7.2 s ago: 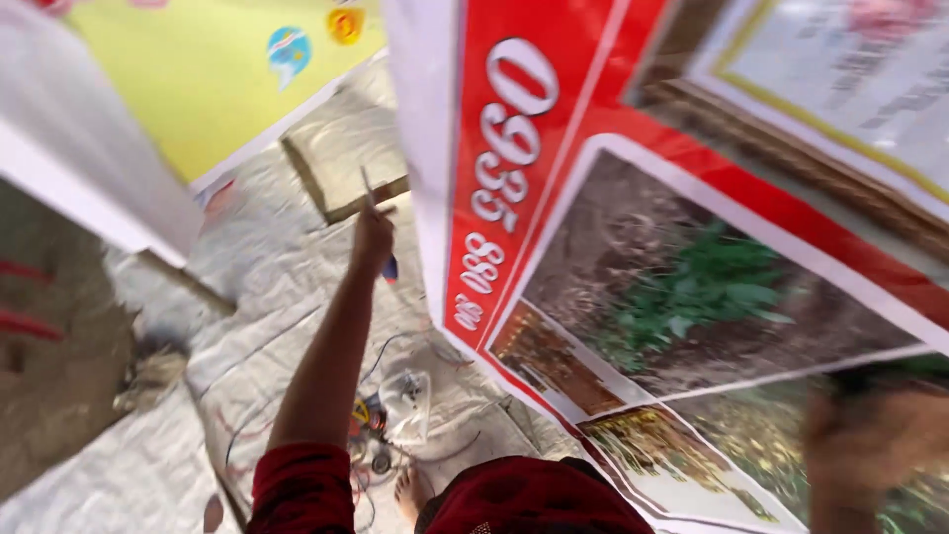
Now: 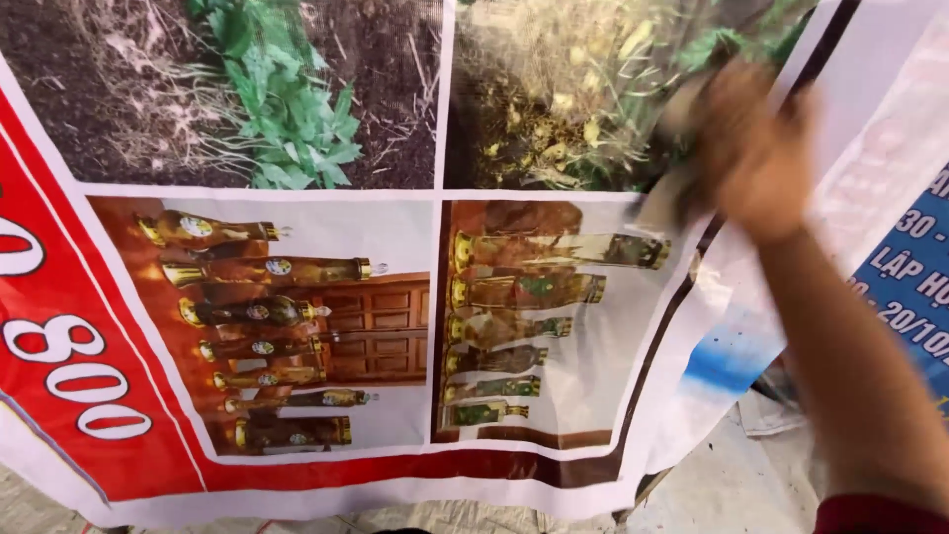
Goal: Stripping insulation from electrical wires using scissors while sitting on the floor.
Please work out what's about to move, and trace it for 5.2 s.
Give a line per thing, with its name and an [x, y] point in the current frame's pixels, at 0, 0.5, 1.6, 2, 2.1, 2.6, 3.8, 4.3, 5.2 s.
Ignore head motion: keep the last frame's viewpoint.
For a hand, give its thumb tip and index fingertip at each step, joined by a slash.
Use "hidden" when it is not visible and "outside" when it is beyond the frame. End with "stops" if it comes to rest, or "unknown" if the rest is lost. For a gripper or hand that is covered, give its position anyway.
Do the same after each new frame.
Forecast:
grey-brown cloth: [685, 148] [576, 362] hidden hidden outside hidden hidden hidden hidden
right hand: [801, 85]/[768, 77] [571, 348]/[600, 309] [545, 416]/[549, 415] [205, 506]/[135, 519] outside/[156, 529] outside outside outside [300, 476]/[298, 493]

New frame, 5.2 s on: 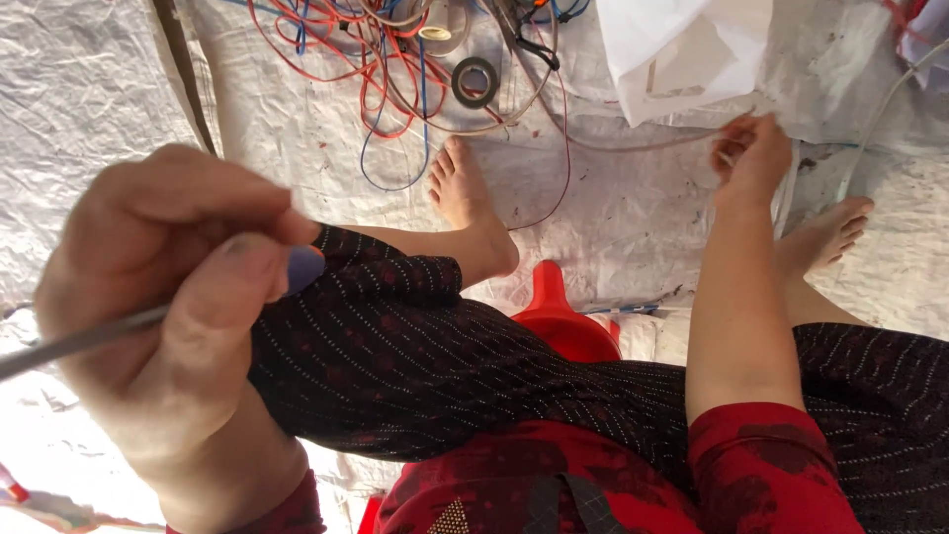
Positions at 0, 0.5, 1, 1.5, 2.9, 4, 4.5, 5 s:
screwdriver with orange and blue handle: [163, 313] [120, 328] [61, 340] [146, 245] [174, 262] [209, 262] [231, 241] [462, 180]
grey two-core cable: [638, 145] [630, 124] [560, 193] [551, 280] [670, 219] [646, 205] [709, 218] hidden
thin dark red wire: [566, 185] [567, 172] [601, 132] [580, 182] [655, 254] stops
left hand: [253, 254]/[253, 203] [197, 262]/[178, 221] [209, 282]/[208, 225] [277, 226]/[289, 192] [308, 231]/[330, 184] [349, 245]/[375, 194] [384, 242]/[408, 195] [534, 210]/[544, 170]
right hand: [772, 115]/[746, 123] [534, 229]/[535, 226] [633, 178]/[629, 172] [611, 223]/[607, 218] [752, 244]/[849, 241] [684, 165]/[686, 183] [690, 171]/[700, 173] [761, 141]/[773, 148]

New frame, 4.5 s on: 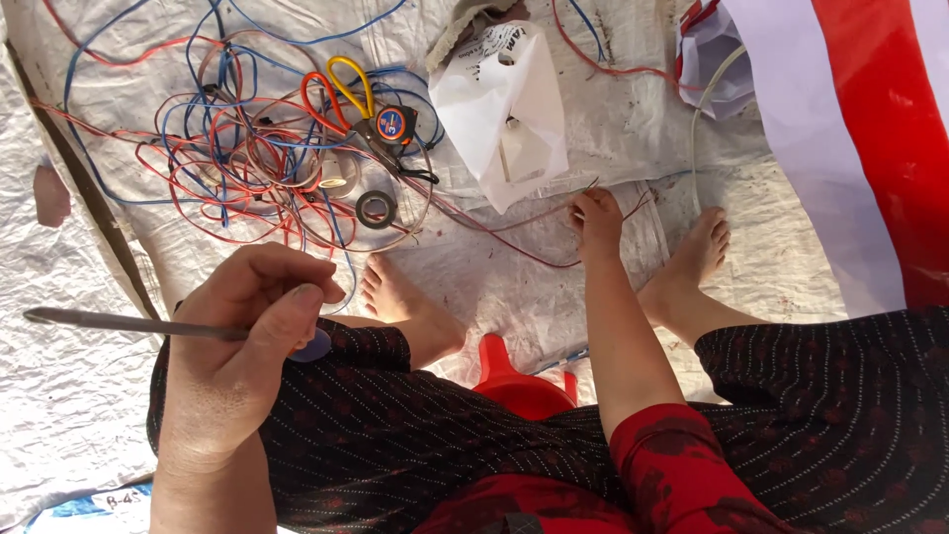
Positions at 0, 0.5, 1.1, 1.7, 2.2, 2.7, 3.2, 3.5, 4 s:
screwdriver with orange and blue handle: [200, 331] [361, 250] [499, 206] [497, 204] [506, 201] [506, 206] [509, 211] [526, 221] [601, 237]
grey two-core cable: [516, 224] [528, 270] [448, 528] [497, 325] [487, 287] [488, 268] [484, 274] [466, 302] [487, 277]
left hand: [310, 306]/[318, 270] [415, 256]/[417, 228] [541, 222]/[544, 210] [530, 210]/[535, 214] [538, 213]/[544, 213] [536, 217]/[539, 214] [536, 213]/[536, 214] [548, 224]/[536, 235] [474, 130]/[491, 103]
right hand: [579, 197]/[587, 196] [593, 162]/[602, 164] [577, 210]/[577, 214] [555, 228]/[556, 208] [578, 202]/[569, 219] [573, 216]/[583, 183] [605, 173]/[597, 184] [545, 204]/[545, 180] [635, 167]/[613, 188]

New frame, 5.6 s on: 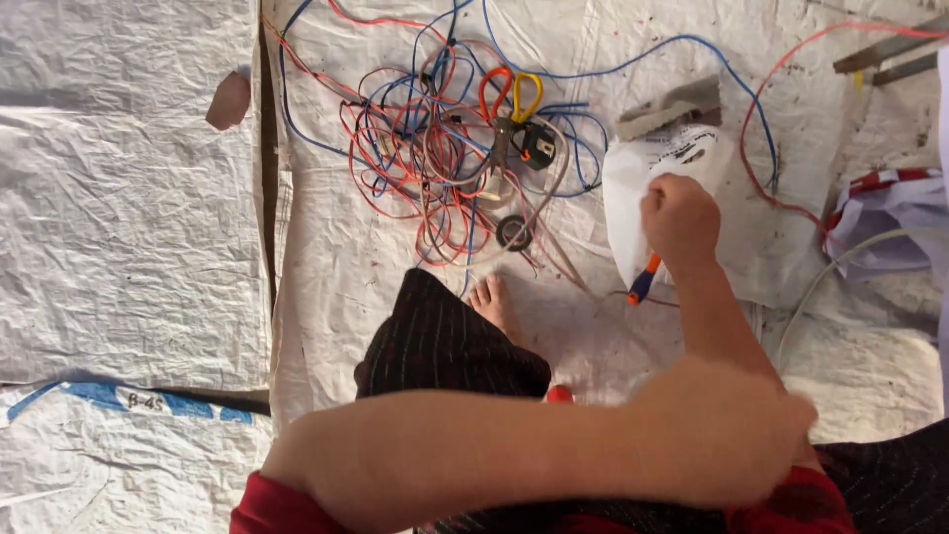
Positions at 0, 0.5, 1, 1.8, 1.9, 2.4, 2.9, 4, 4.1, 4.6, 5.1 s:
screwdriver with orange and blue handle: [655, 258] [632, 288] stops
scissors with red and yellow handles: [504, 125] [498, 147] [536, 174] [713, 333] [708, 324] [802, 359] [821, 359] [735, 313] [734, 315] [724, 321] [722, 321]
grey two-core cable: [615, 323] [600, 304] [579, 279] [694, 261] [697, 267] [697, 307] [695, 345] [667, 275] [669, 277] [680, 289] [679, 290]
right hand: [653, 201]/[652, 201] [494, 128]/[482, 123] [558, 187]/[542, 116] [663, 370]/[768, 308] [657, 370]/[756, 308] [748, 364]/[811, 346] [763, 359]/[831, 347] [694, 355]/[789, 299] [689, 355]/[786, 300] [692, 360]/[768, 306] [694, 362]/[764, 308]

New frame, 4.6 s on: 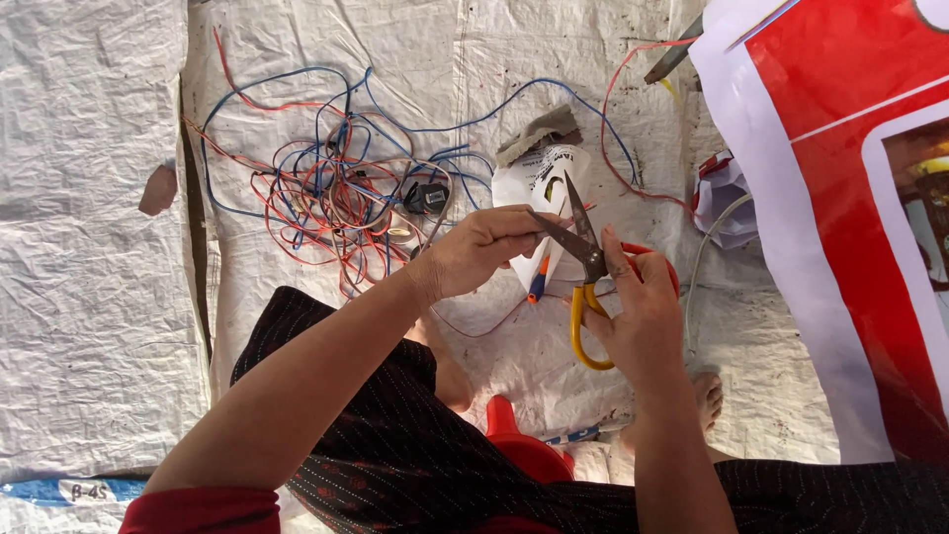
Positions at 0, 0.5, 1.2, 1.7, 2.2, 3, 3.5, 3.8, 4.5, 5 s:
scissors with red and yellow handles: [596, 264] [594, 264] [613, 274] [657, 259] [673, 267] [600, 263] [594, 264] [589, 267] [594, 269] [683, 246]
grey two-core cable: [526, 231] [520, 230] [538, 225] [554, 253] [556, 292] [533, 229] [528, 232] [526, 233] [535, 226] [559, 252]
left hand: [529, 236]/[560, 227] [528, 233]/[546, 243] [536, 232]/[558, 220] [548, 261]/[566, 250] [562, 291]/[572, 304] [553, 232]/[540, 234] [548, 235]/[543, 245] [545, 234]/[547, 241] [538, 231]/[544, 229] [561, 264]/[569, 247]
right hand: [571, 300]/[602, 232] [574, 301]/[600, 235] [579, 293]/[618, 233] [616, 275]/[637, 236] [610, 288]/[649, 239] [585, 306]/[608, 239] [564, 317]/[599, 241] [569, 309]/[594, 244] [572, 291]/[593, 240] [622, 267]/[662, 224]

